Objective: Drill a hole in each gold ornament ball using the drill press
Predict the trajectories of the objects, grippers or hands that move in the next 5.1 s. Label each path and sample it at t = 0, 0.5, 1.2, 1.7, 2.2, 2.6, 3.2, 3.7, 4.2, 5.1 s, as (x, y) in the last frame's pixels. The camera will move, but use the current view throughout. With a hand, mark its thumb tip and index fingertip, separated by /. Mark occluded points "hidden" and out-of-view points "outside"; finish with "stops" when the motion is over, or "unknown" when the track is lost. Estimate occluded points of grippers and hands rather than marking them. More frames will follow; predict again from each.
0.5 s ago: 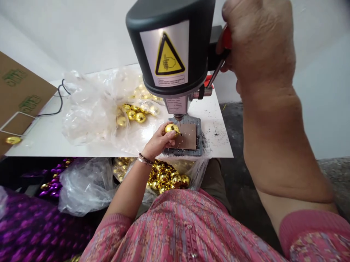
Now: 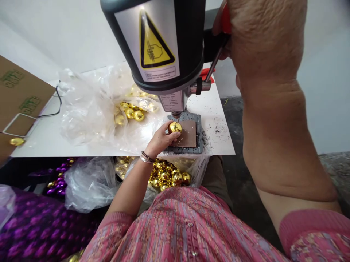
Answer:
drill press lever with red grip: hidden (217, 66) (206, 106) (207, 110) (211, 92) (210, 92) (223, 61) (220, 59) (218, 58) (211, 110)
gold ornament ball: (175, 129) (181, 130) (183, 129) (183, 129) (167, 162) hidden hidden hidden hidden hidden
gold ornament ball: hidden hidden hidden hidden hidden hidden (169, 130) (176, 127) (181, 129) (183, 129)
left hand: (179, 133)/(176, 122) (185, 136)/(182, 122) (185, 136)/(184, 124) (185, 136)/(184, 125) (167, 161)/(168, 144) (138, 119)/(140, 110) (170, 132)/(171, 125) (181, 130)/(177, 123) (184, 136)/(180, 121) (185, 136)/(182, 123)

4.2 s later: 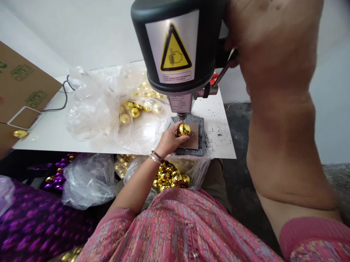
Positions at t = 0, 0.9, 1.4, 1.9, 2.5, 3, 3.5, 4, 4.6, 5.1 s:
drill press lever with red grip: (228, 64) (217, 113) (221, 103) (225, 89) (222, 92) (220, 91) (225, 81) (226, 96) (218, 112) (214, 110)
gold ornament ball: hidden hidden hidden hidden (149, 119) (174, 129) (181, 129) (184, 131) stops
left hand: (187, 137)/(184, 123) (187, 138)/(185, 124) (187, 142)/(184, 133) (139, 121)/(143, 116) (153, 125)/(147, 116) (180, 134)/(175, 126) (184, 137)/(181, 123) (187, 139)/(185, 123) (187, 138)/(187, 124) (187, 138)/(187, 126)
right hand: outside/(244, 42) (211, 125)/(211, 127) unknown

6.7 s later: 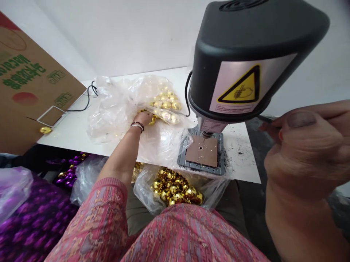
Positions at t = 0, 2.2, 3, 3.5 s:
drill press lever with red grip: (268, 121) (261, 134) (253, 136) (274, 112)
gold ornament ball: hidden (202, 143) (203, 143) (197, 152)
left hand: (156, 119)/(155, 120) (205, 152)/(202, 137) (204, 151)/(203, 138) (201, 161)/(199, 149)
right hand: (293, 107)/(268, 125) (256, 142)/(252, 145) (246, 149)/(243, 149) (307, 76)/(287, 101)

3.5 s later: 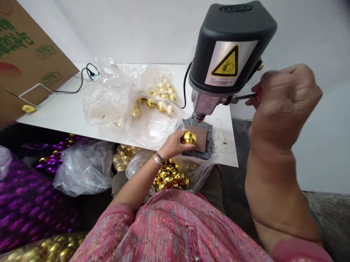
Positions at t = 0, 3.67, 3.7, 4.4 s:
drill press lever with red grip: (250, 96) (247, 110) (246, 110) (242, 105)
gold ornament ball: hidden (165, 130) (165, 130) (176, 146)
left hand: (191, 146)/(191, 137) (164, 135)/(168, 125) (164, 135)/(168, 125) (183, 151)/(172, 137)
right hand: (272, 65)/(261, 88) (252, 112)/(241, 118) (252, 112)/(241, 118) (253, 105)/(245, 112)

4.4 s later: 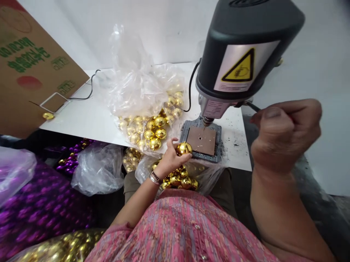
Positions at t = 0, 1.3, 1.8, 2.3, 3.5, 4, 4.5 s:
drill press lever with red grip: (256, 109) hidden (271, 92) (254, 116) (266, 102) (264, 104) (262, 105)
gold ornament ball: (184, 150) (197, 135) (201, 135) (202, 135) (187, 153) hidden hidden
left hand: (191, 156)/(179, 141) (200, 142)/(198, 129) (204, 143)/(204, 130) (204, 142)/(205, 131) (192, 162)/(191, 146) (164, 125)/(161, 122) (171, 127)/(172, 128)

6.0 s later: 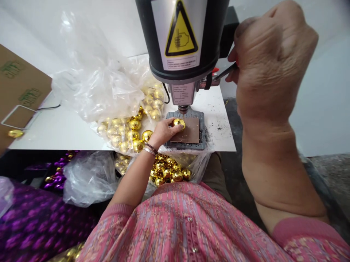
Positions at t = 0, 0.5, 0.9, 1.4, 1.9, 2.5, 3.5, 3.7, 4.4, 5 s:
drill press lever with red grip: (227, 71) (228, 73) (228, 74) (227, 75) (227, 77) (222, 100) (223, 83) (226, 82) (224, 84) (229, 67)
gold ornament ball: (179, 124) (182, 124) (178, 122) (182, 123) (185, 124) (185, 125) (185, 125) (172, 150) hidden hidden
gold ornament ball: (147, 136) (147, 136) (147, 136) (147, 136) (147, 136) (147, 136) (147, 136) (147, 136) (152, 137) (178, 125)
left hand: (182, 126)/(182, 124) (186, 128)/(184, 122) (184, 124)/(180, 120) (185, 127)/(184, 120) (187, 131)/(184, 118) (188, 131)/(186, 120) (188, 132)/(186, 124) (176, 159)/(176, 146) (152, 139)/(149, 135) (180, 126)/(180, 124)
right hand: (242, 17)/(253, 46) (237, 28)/(248, 55) (243, 23)/(249, 52) (234, 24)/(252, 52) (231, 43)/(247, 63) (220, 106)/(219, 112) (234, 75)/(233, 88) (238, 64)/(238, 79) (240, 71)/(240, 81) (239, 12)/(236, 43)

